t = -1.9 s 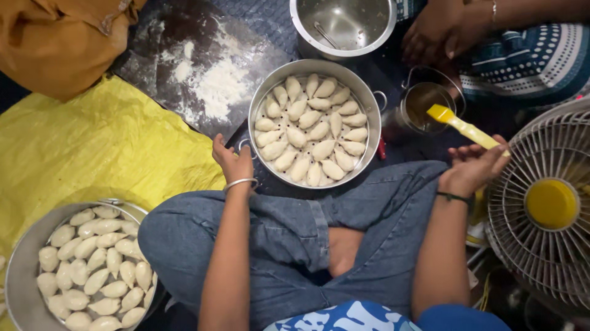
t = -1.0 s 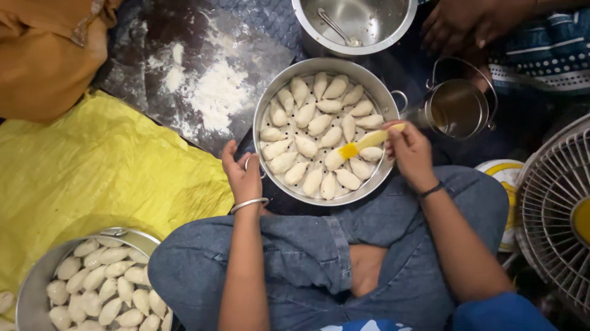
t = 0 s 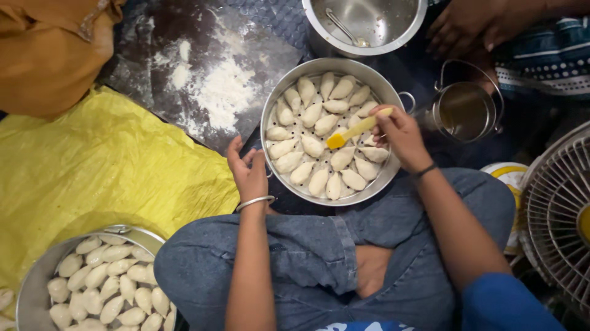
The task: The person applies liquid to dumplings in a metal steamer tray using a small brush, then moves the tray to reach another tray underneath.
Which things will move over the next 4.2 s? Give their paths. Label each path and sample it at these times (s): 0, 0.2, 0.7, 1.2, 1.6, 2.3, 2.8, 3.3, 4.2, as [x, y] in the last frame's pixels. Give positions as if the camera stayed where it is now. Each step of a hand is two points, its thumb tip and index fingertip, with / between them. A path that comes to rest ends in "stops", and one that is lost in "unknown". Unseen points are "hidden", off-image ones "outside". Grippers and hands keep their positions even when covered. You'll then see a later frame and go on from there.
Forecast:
yellow basting brush: [360, 128] [373, 112] [348, 108] [364, 111] [373, 99] [344, 103] [372, 96] [361, 106] [380, 107]
left hand: [260, 152]/[239, 139] [259, 153]/[236, 139] [260, 153]/[237, 138] [257, 151]/[236, 138] [255, 153]/[235, 140] [242, 149]/[230, 141] [241, 149]/[230, 141] [247, 149]/[235, 140] [252, 151]/[242, 140]
right hand: [385, 114]/[376, 113] [387, 101]/[380, 101] [377, 92]/[369, 93] [390, 95]/[384, 94] [394, 89]/[388, 88] [368, 89]/[362, 88] [389, 93]/[383, 92] [386, 99]/[383, 97] [395, 101]/[390, 101]

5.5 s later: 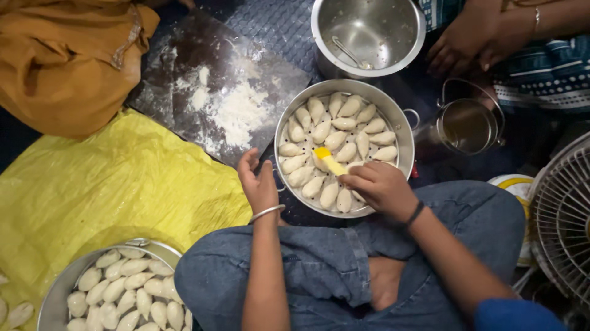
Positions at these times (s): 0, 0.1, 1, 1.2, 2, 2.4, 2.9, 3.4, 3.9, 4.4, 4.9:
yellow basting brush: [336, 167] [331, 175] [334, 187] [330, 183] [342, 167] [339, 181] [473, 128] [477, 136] [483, 139] [487, 143] [510, 151]
left hand: [268, 164]/[255, 152] [267, 164]/[253, 152] [267, 164]/[244, 151] stops
right hand: [355, 189]/[344, 180] [348, 191]/[336, 182] [354, 213]/[337, 203] [354, 212]/[334, 203] [355, 177]/[349, 169] [354, 193]/[351, 186] [498, 122]/[490, 120] [500, 134]/[491, 131] [524, 139]/[510, 137] [538, 151]/[523, 145] [556, 163]/[547, 159]

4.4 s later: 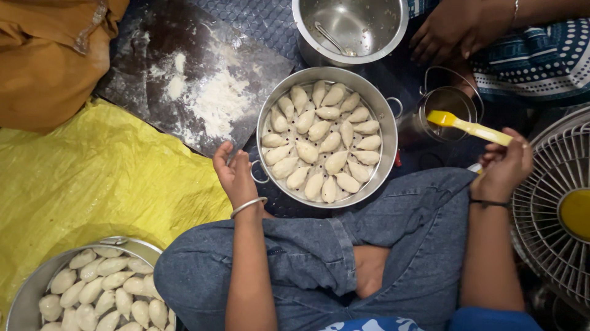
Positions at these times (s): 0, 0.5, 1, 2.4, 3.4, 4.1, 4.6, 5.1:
yellow basting brush: [472, 129] [494, 136] [478, 124] [344, 148] [358, 160] [373, 192] [359, 183] [373, 178]
left hand: [243, 154]/[228, 143] [241, 153]/[227, 143] [240, 154]/[226, 144] [245, 155]/[234, 143] [247, 156]/[235, 145] [250, 154]/[239, 143] [250, 155]/[240, 143] [253, 154]/[244, 143]
right hand: [521, 136]/[507, 131] [538, 148]/[530, 143] [527, 138]/[509, 133] [364, 129]/[355, 133] [375, 144]/[367, 148] [390, 209]/[377, 202] [385, 205]/[372, 196] [387, 188]/[379, 180]

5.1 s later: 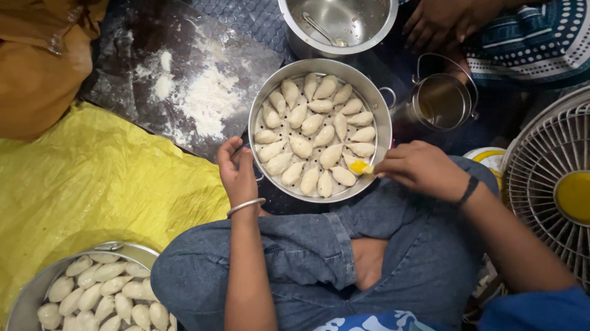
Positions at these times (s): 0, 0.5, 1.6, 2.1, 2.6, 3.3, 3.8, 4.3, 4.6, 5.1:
yellow basting brush: [371, 169] [375, 173] [443, 97] [430, 103] [445, 114] [468, 118] [473, 124] [384, 142] [378, 151] [380, 141]
left hand: [248, 151]/[237, 139] [248, 152]/[238, 140] [249, 150]/[240, 138] [252, 151]/[244, 139] [254, 151]/[247, 138] stops
right hand: [385, 178]/[377, 171] [386, 179]/[379, 171] [464, 85]/[461, 82] [433, 98]/[432, 94] [461, 105]/[457, 100] [498, 108]/[494, 109] [507, 118]/[505, 120] [412, 148]/[407, 140] [400, 163]/[390, 153] [406, 149]/[390, 142]

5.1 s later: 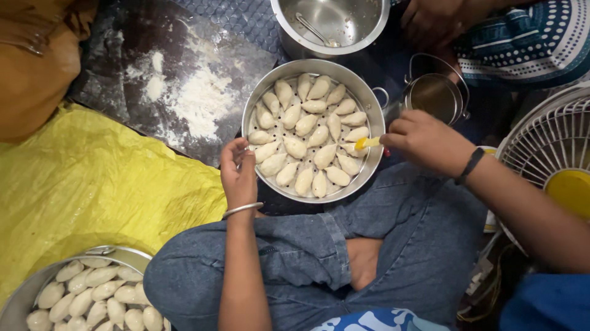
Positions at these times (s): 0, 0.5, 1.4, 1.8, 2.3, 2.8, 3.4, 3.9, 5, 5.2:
yellow basting brush: [373, 142] [372, 138] [381, 128] [369, 119] [371, 116] [369, 114] [372, 97] [361, 99] [343, 83] [338, 71]
right hand: [398, 150]/[383, 143] [402, 144]/[387, 136] [401, 137]/[392, 130] [387, 116]/[387, 111] [384, 112]/[389, 117] [388, 109]/[391, 111] [381, 95]/[384, 96] [378, 95]/[379, 96] [358, 79]/[359, 79] [350, 74]/[351, 74]

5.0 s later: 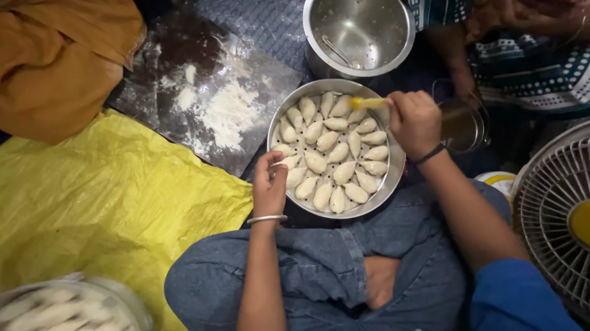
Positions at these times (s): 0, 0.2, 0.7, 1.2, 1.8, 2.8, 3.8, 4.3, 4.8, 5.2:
yellow basting brush: [372, 103] [368, 92] [365, 98] [369, 99] [434, 111] [476, 131] [496, 146] [506, 136] [376, 98] [332, 131]
left hand: [283, 166]/[279, 153] [283, 166]/[280, 153] [282, 165]/[278, 153] [275, 161]/[263, 149] [264, 156]/[244, 145] [264, 158]/[252, 145] [267, 161]/[257, 147] [268, 160]/[260, 148] [270, 162]/[263, 150] [271, 163]/[265, 151]
right hand: [387, 100]/[389, 100] [380, 95]/[381, 95] [381, 104]/[381, 103] [382, 105]/[385, 100] [471, 114]/[470, 110] [505, 127]/[506, 125] [531, 135]/[529, 132] [544, 129]/[540, 126] [399, 105]/[399, 101] [343, 148]/[338, 142]

